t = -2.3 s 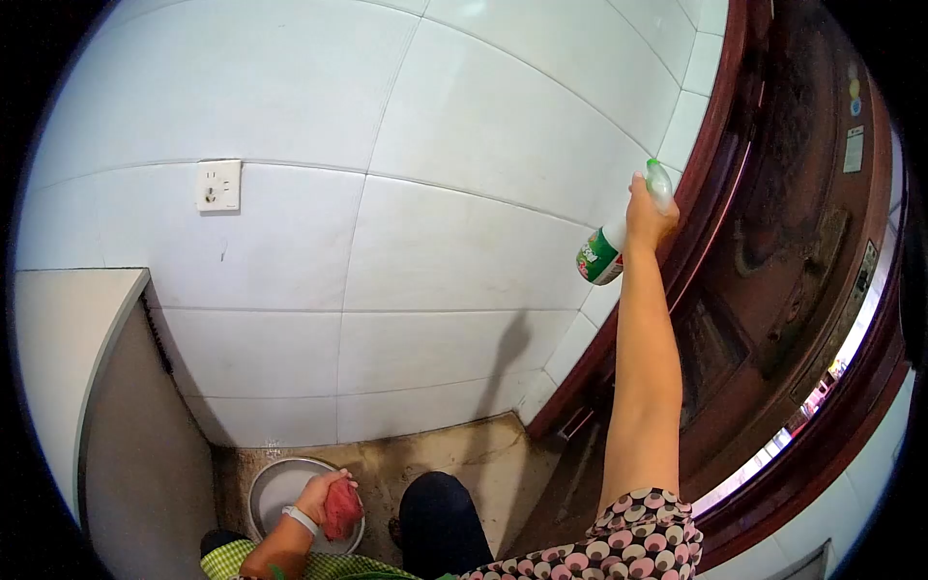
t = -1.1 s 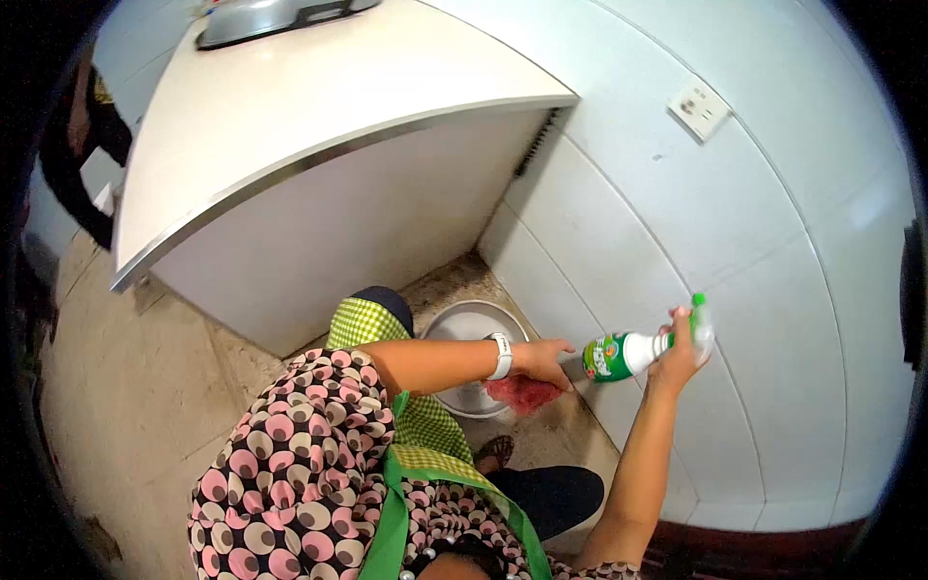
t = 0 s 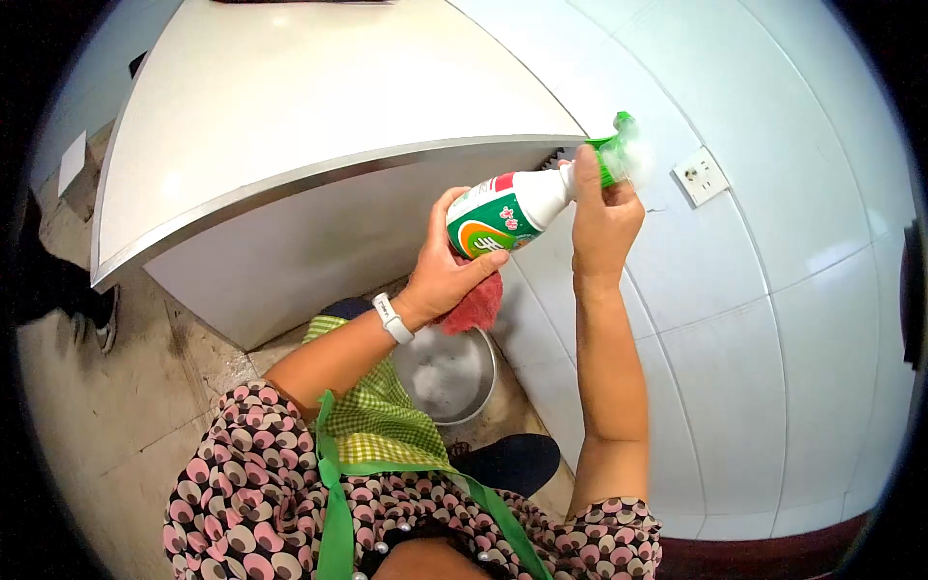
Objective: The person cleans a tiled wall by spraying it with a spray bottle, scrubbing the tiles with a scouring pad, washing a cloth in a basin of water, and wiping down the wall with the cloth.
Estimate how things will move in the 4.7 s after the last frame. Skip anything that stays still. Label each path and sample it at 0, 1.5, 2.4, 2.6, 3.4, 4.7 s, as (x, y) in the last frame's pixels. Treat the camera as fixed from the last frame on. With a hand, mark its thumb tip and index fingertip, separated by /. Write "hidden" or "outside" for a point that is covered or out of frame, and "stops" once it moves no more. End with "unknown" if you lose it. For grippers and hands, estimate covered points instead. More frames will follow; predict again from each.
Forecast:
green and white spray bottle: (525, 200) (564, 272) (464, 107) (468, 114) (242, 70) hidden
red cloth: (474, 304) (460, 343) (452, 275) (455, 288) (424, 260) (398, 272)
left hand: (504, 250)/(469, 187) (504, 289)/(518, 269) (482, 206)/(445, 152) (495, 217)/(468, 160) (405, 202)/(431, 199) (395, 245)/(414, 244)
right hand: (590, 150)/(579, 159) (601, 204)/(591, 216) (431, 130)/(476, 73) (472, 74)/(496, 69) (185, 13)/(226, 8) (446, 343)/(446, 342)

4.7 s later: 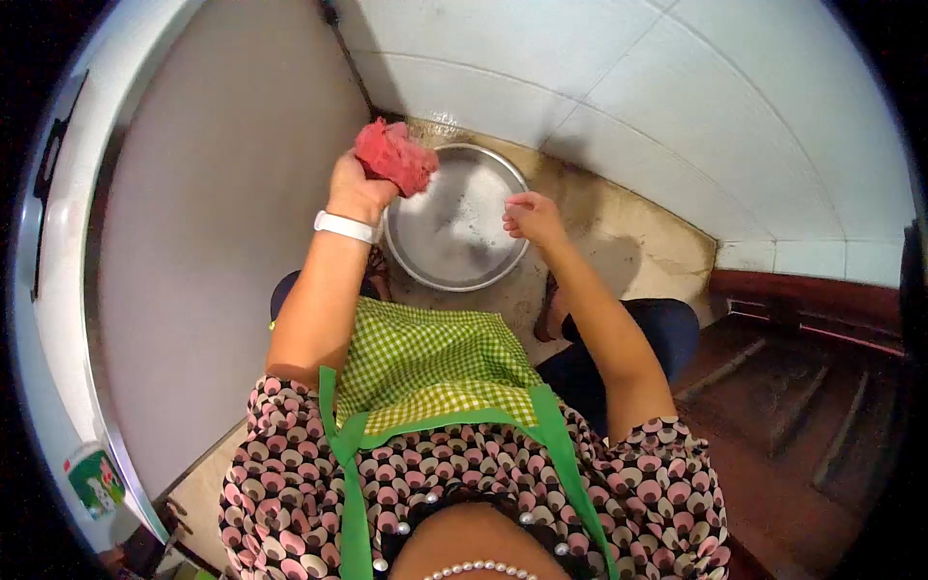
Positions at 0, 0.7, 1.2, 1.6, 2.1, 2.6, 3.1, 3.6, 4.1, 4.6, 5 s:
red cloth: (394, 157) (386, 155) (410, 148) (414, 128) (403, 134) (409, 136) (410, 126) (455, 155) (424, 155) (452, 153) (414, 130)
steel wool scouring pad: hidden hidden (493, 246) (497, 236) (508, 223) hidden (519, 63) hidden (504, 113) outside outside
left hand: (371, 133)/(393, 116) (352, 131)/(377, 113) (369, 121)/(398, 105) (380, 92)/(393, 83) (367, 103)/(382, 89) (375, 101)/(396, 89) (386, 96)/(403, 86) (428, 122)/(447, 114) (408, 139)/(422, 133) (433, 128)/(448, 118) (398, 109)/(409, 102)
right hand: (506, 201)/(508, 198) (476, 288)/(477, 263) (500, 241)/(506, 239) (502, 222)/(515, 218) (504, 219)/(512, 207) unknown

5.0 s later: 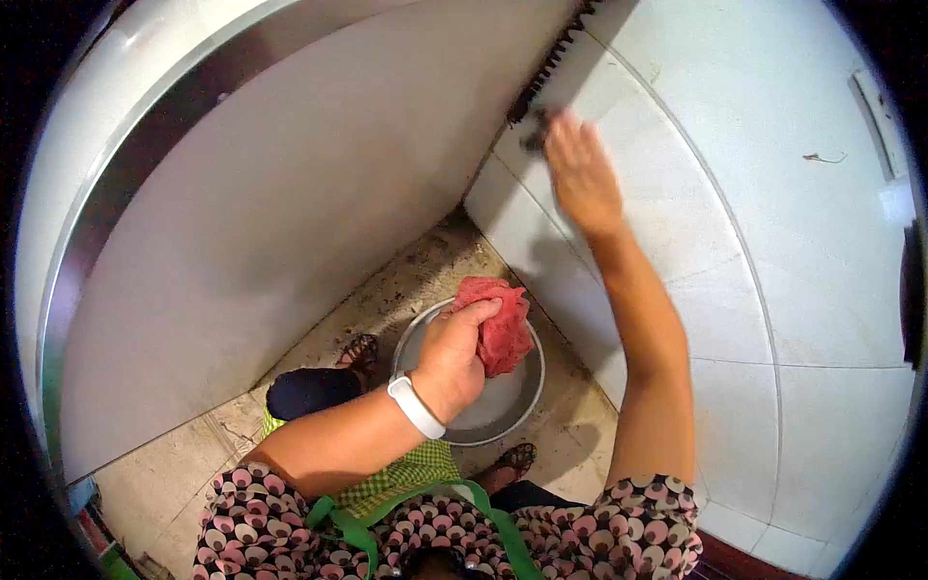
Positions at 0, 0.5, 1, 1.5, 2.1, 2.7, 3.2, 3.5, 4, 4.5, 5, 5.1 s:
red cloth: (496, 325) (502, 330) (505, 327) (492, 334) (493, 370) (474, 376) (496, 384) (482, 356) (484, 349) (504, 393) (484, 366) (486, 364)
steel wool scouring pad: (542, 130) (675, 98) (641, 15) (851, 247) (713, 246) (573, 329) (536, 227) (511, 227) (559, 323) (581, 355) (508, 234) (502, 231)
left hand: (496, 299)/(505, 290) (498, 304)/(515, 298) (500, 294)/(514, 287) (494, 302)/(507, 291) (493, 342)/(506, 333) (473, 355)/(482, 347) (496, 363)/(509, 356) (481, 333)/(491, 326) (480, 324)/(492, 319) (504, 371)/(519, 367) (484, 347)/(492, 340) (484, 346)/(490, 338)
right hand: (561, 157)/(554, 131) (703, 102)/(706, 60) (638, 44)/(648, 26) (825, 246)/(870, 248) (709, 263)/(723, 240) (580, 339)/(572, 321) (546, 243)/(541, 223) (511, 245)/(510, 231) (559, 334)/(558, 318) (581, 359)/(589, 357) (526, 234)/(519, 226) (513, 233)/(521, 224)

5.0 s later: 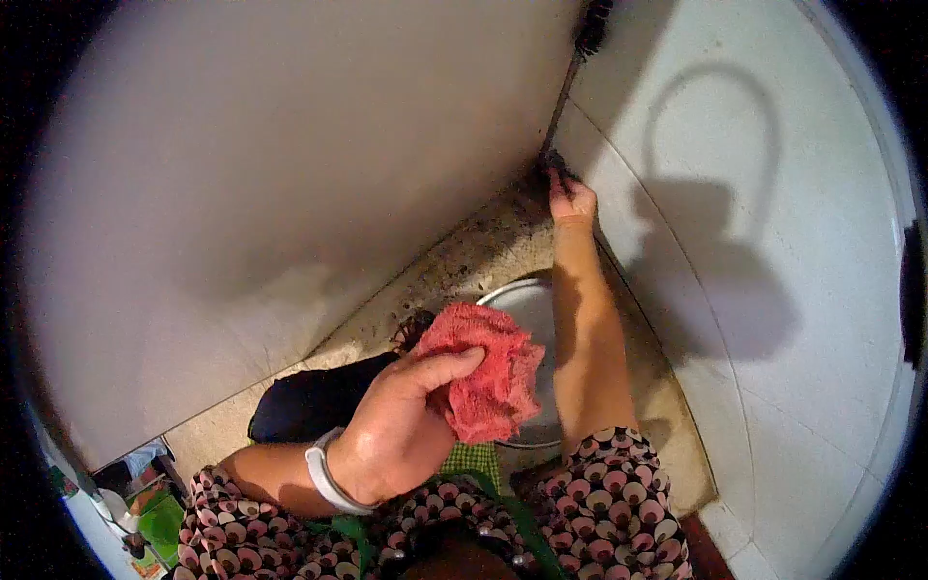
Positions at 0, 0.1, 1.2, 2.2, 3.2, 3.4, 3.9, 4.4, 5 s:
red cloth: (481, 371) (482, 370) (482, 366) (512, 374) (532, 400) (531, 371) (537, 422) (551, 425) (542, 425)
steel wool scouring pad: (555, 168) (549, 165) (590, 212) hidden hidden hidden hidden hidden (813, 546)
left hand: (477, 347)/(500, 328) (475, 346)/(496, 327) (475, 339)/(508, 325) (517, 325)/(547, 310) (551, 349)/(576, 339) (545, 320)/(564, 317) (554, 382)/(579, 370) (571, 396)/(593, 379) (555, 390)/(580, 380)
right hand: (577, 167)/(569, 157) (561, 166)/(571, 155) (583, 213)/(590, 219) unknown

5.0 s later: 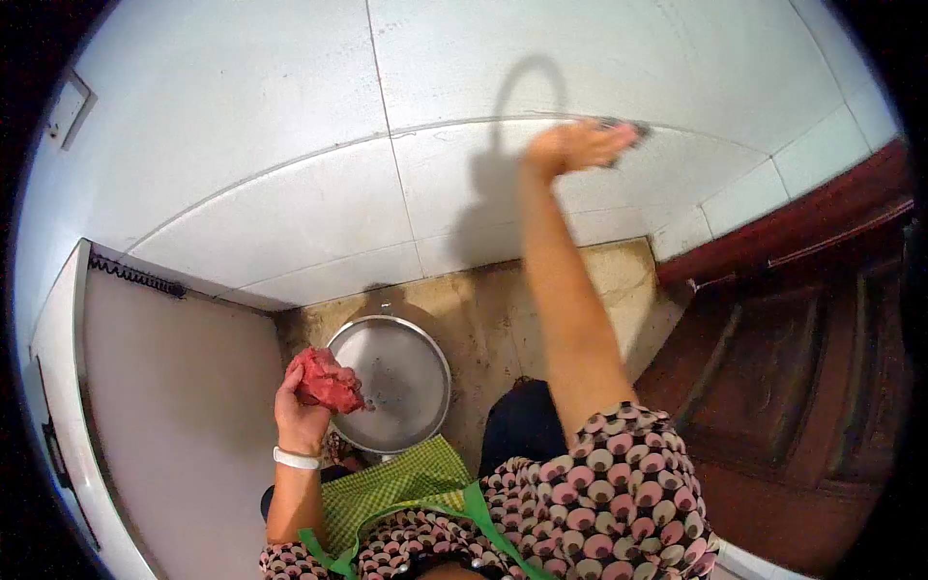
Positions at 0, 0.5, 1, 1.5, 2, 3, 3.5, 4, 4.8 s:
red cloth: (328, 380) (332, 374) (331, 374) (338, 372) (335, 372) (338, 371) (329, 369) (327, 368) (288, 379)
steel wool scouring pad: (621, 136) (492, 157) (569, 200) (401, 230) (472, 216) (578, 173) (454, 150) (397, 176) (355, 235)
left hand: (299, 364)/(311, 349) (303, 354)/(313, 336) (305, 357)/(315, 341) (309, 351)/(321, 335) (304, 351)/(316, 335) (311, 350)/(328, 333) (304, 351)/(316, 334) (300, 349)/(311, 331) (267, 362)/(277, 356)
right hand: (581, 117)/(624, 119) (447, 158)/(505, 134) (579, 177)/(589, 181) (455, 203)/(423, 216) (532, 202)/(496, 216) (558, 161)/(590, 164) (416, 170)/(446, 129) (411, 201)/(388, 175) (365, 233)/(349, 217)

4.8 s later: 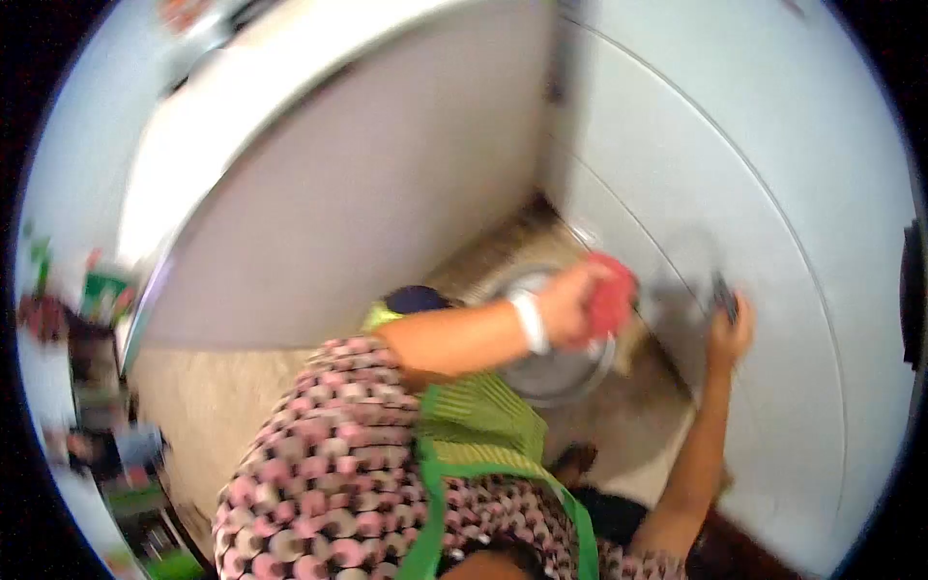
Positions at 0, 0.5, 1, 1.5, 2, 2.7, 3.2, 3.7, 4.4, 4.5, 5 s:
red cloth: (608, 297) (597, 309) (574, 301) (571, 295) (572, 293) (598, 353) (563, 306) (573, 320) (571, 331) (569, 333) (609, 355)
steel wool scouring pad: (724, 299) hidden hidden hidden hidden (569, 423) (567, 403) (601, 414) (575, 413) stops
round metal basin: (542, 336) (542, 336) (542, 336) (542, 336) (542, 336) (542, 336) (547, 357) (567, 376) (539, 379) stops
left hand: (616, 270)/(626, 278) (601, 265)/(611, 275) (572, 256)/(586, 270) (569, 254)/(581, 263) (570, 255)/(578, 263) (603, 319)/(619, 320) (564, 265)/(583, 262) (578, 282)/(595, 279) (584, 294)/(601, 295) (584, 294)/(600, 296) (626, 349)/(629, 325)
right hand: (728, 307)/(737, 288) (605, 366)/(604, 363) (561, 397)/(563, 395) (552, 384)/(555, 383) (545, 380)/(549, 379) (594, 423)/(596, 427) (578, 404)/(581, 405) (607, 413)/(615, 417) (606, 368)/(612, 363) (609, 361)/(620, 351) (721, 522)/(720, 517)

